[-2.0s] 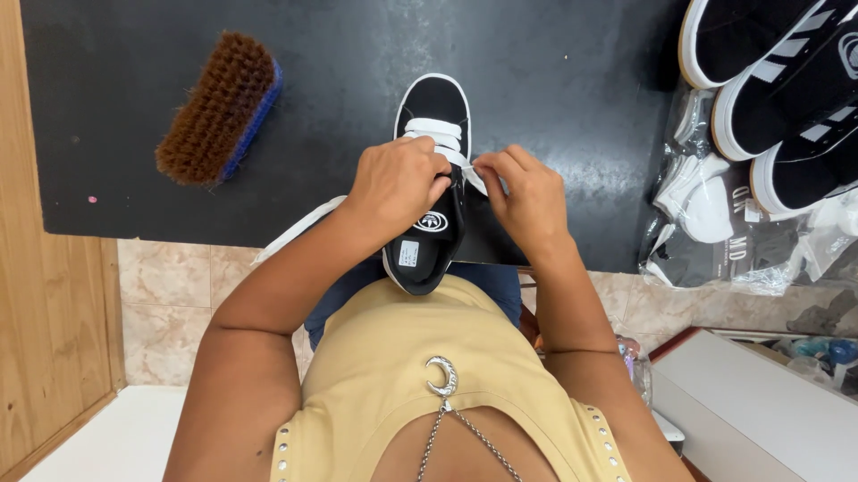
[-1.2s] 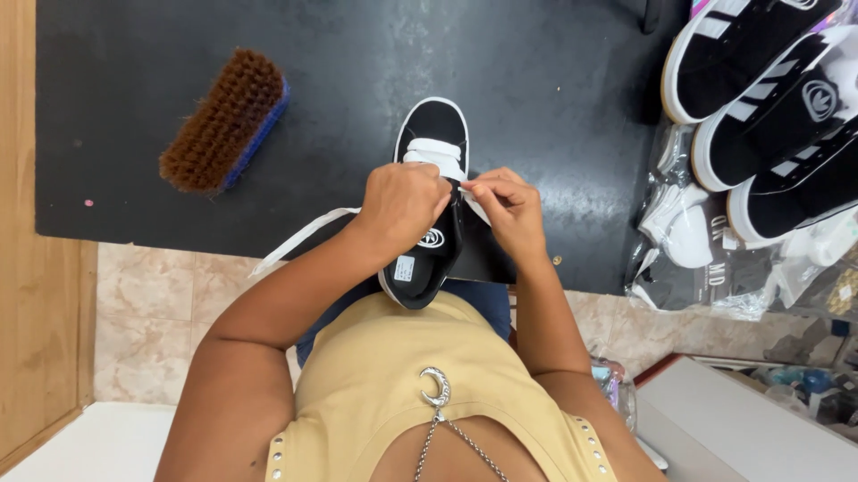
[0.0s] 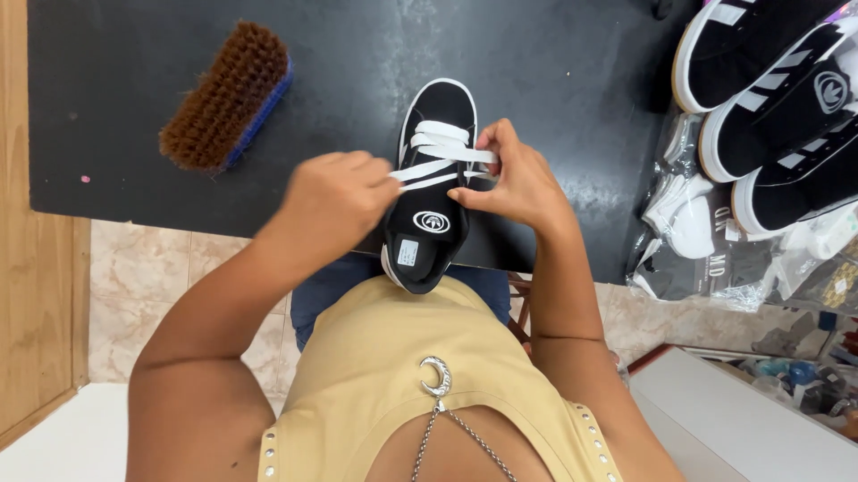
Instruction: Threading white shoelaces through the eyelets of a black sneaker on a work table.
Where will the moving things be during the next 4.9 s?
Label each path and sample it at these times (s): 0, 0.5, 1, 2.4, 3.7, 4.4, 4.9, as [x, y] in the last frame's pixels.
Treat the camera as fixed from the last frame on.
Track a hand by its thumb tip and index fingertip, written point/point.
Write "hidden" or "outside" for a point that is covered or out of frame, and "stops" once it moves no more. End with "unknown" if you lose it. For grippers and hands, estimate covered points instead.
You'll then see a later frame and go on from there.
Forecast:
white shoelace: [438, 153] [430, 159] [441, 152] [433, 158] [440, 156] [402, 157] [423, 150]
left hand: [391, 183]/[377, 204] [333, 288]/[331, 244] [418, 206]/[406, 181] [335, 198]/[331, 216] [396, 195]/[381, 220] [42, 168]/[99, 231] [347, 165]/[352, 162]
right hand: [456, 199]/[483, 151] [452, 195]/[478, 153] [449, 194]/[473, 147] [454, 199]/[464, 145] [574, 224]/[587, 212] [436, 163]/[436, 162] [421, 174]/[427, 176]

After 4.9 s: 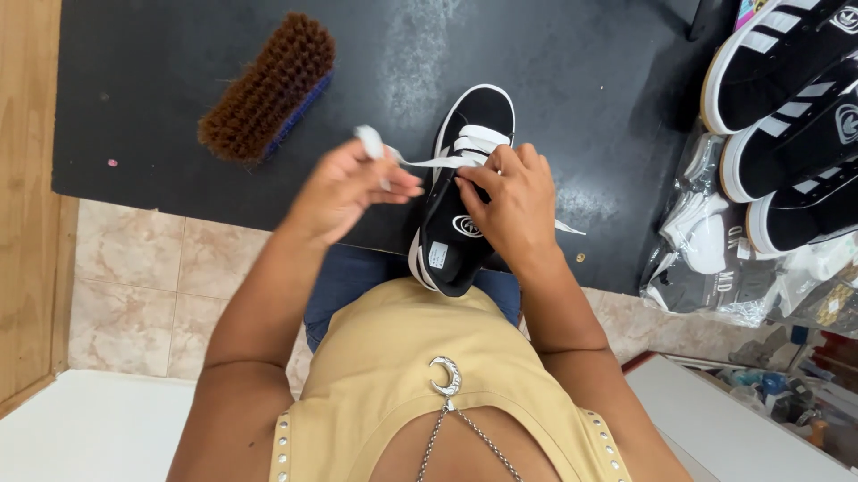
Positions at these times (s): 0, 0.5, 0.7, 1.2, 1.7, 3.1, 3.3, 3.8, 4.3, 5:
white shoelace: [466, 153] [462, 146] [461, 143] [460, 140] [460, 141] [484, 169] [488, 167] [472, 163] [484, 157] [487, 160]
left hand: [390, 163]/[394, 160] [435, 143]/[433, 133] [426, 147]/[421, 132] [448, 156]/[439, 148] [462, 190]/[447, 156] [455, 180]/[441, 156] [462, 182]/[451, 166] [554, 243]/[545, 243] [507, 215]/[519, 196] [522, 276]/[528, 257]
right hand: [460, 176]/[466, 179] [463, 171]/[467, 162] [471, 157]/[471, 151] [458, 169]/[462, 166] [458, 167]/[463, 169] [674, 321]/[676, 314] [670, 294]/[670, 294] [499, 242]/[510, 238] [670, 203]/[684, 204] [705, 190]/[698, 180]

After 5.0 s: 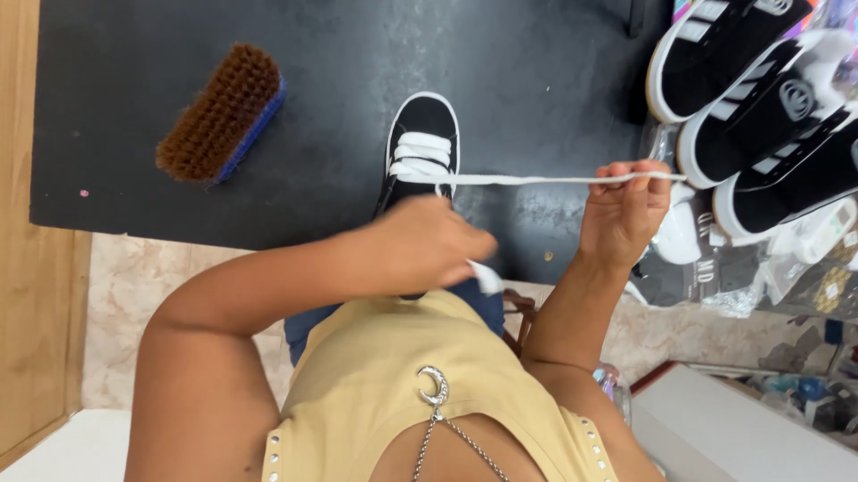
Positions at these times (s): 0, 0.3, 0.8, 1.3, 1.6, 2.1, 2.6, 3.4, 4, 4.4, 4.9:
left hand: [471, 275]/[474, 256] [301, 247]/[300, 224] [429, 216]/[428, 219] [441, 205]/[440, 192] [442, 207]/[438, 199] [447, 201]/[431, 213] [438, 196]/[425, 212] [326, 231]/[310, 241] [434, 225]/[406, 216] [415, 208]/[398, 219] [398, 228]/[378, 238]
right hand: [648, 179]/[641, 171] [655, 182]/[639, 168] [487, 211]/[487, 200] [474, 195]/[471, 197] [472, 192]/[467, 198] [471, 186]/[465, 190] [462, 179]/[465, 167] [444, 222]/[463, 177] [443, 221]/[459, 181] [442, 221]/[462, 183] [432, 220]/[432, 188]

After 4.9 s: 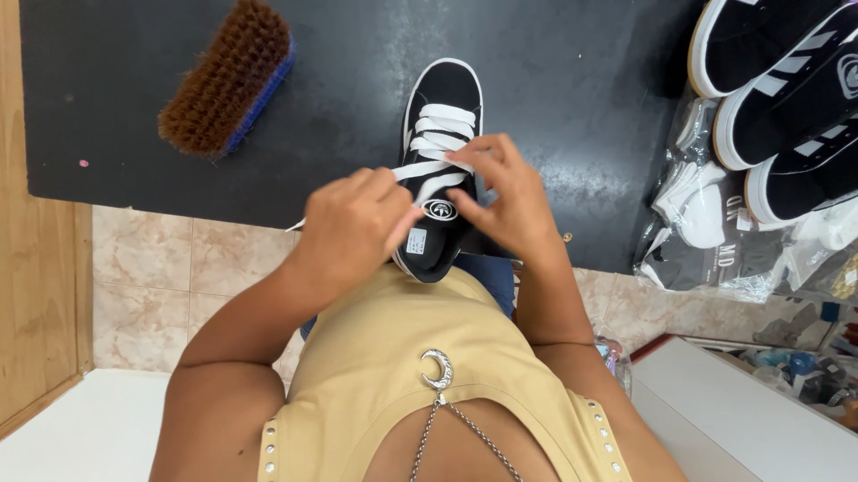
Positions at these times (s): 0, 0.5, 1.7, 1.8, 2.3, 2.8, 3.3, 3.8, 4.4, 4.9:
white shoelace: [441, 147] [446, 146] [424, 142] [428, 141] [429, 138] [426, 135] [430, 133] [437, 135] [447, 150] [449, 153]
left hand: [416, 205]/[395, 216] [403, 171]/[385, 192] [326, 148]/[335, 144] [372, 171]/[380, 162] [410, 154]/[400, 149] [410, 160]/[400, 155] [414, 170]/[407, 162] [426, 187]/[402, 170] [425, 187]/[408, 155] [418, 183]/[403, 165]
right hand: [450, 196]/[452, 162] [573, 199]/[580, 193] [413, 183]/[409, 178] [415, 184]/[411, 179] [422, 189]/[420, 185] [421, 173]/[426, 167] [424, 167]/[427, 165] [443, 183]/[448, 183] [544, 244]/[546, 244] [614, 249]/[614, 248]

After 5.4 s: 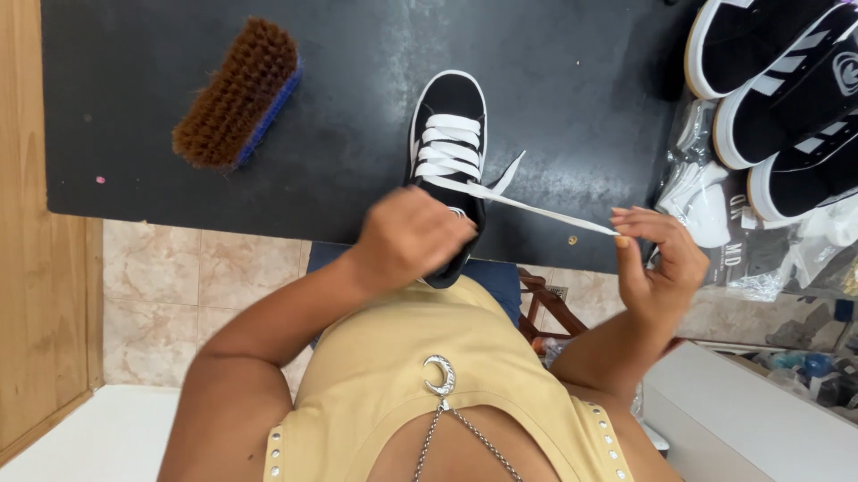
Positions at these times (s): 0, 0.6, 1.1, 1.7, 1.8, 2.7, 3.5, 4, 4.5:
left hand: [474, 224]/[466, 230] [502, 188]/[506, 188] [465, 276]/[476, 226] [369, 178]/[358, 182] [413, 194]/[409, 194] [476, 205]/[469, 199] stops
right hand: [622, 229]/[621, 232] [632, 179]/[619, 175] [621, 173]/[601, 169] [525, 207]/[526, 198] [507, 210]/[506, 206] [498, 193]/[495, 202] [518, 173]/[513, 168] [502, 162]/[498, 161] [492, 218]/[514, 195]

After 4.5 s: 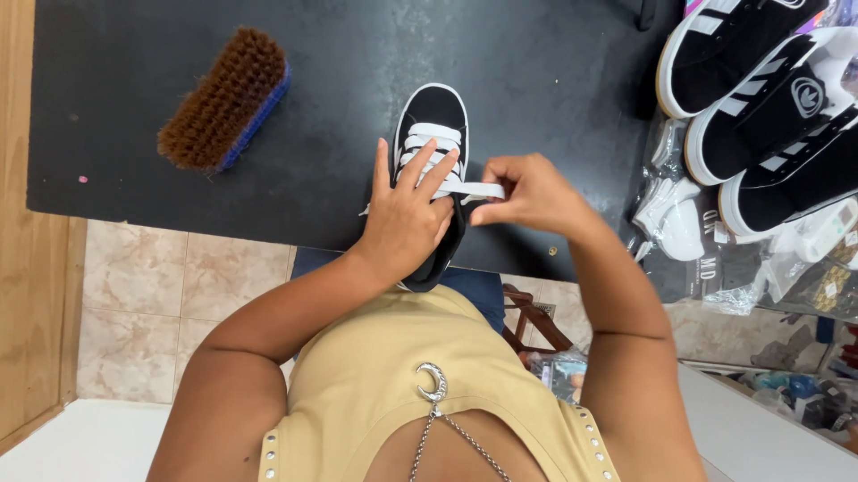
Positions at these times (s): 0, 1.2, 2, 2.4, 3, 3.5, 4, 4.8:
white shoelace: [437, 163] [431, 174] [427, 173] [431, 171] [420, 167] [420, 167] [433, 171] [413, 164]
left hand: [452, 202]/[442, 206] [381, 210]/[368, 215] [422, 278]/[407, 277] [389, 210]/[368, 202] [311, 181]/[312, 212] [351, 193]/[358, 189] [407, 210]/[397, 200] [385, 201]/[375, 201]
right hand: [469, 222]/[491, 201] [451, 219]/[455, 167] [438, 221]/[428, 213] [508, 251]/[507, 244] [394, 209]/[387, 207] [391, 221]/[387, 224] [421, 228]/[414, 229] [398, 211]/[402, 205]

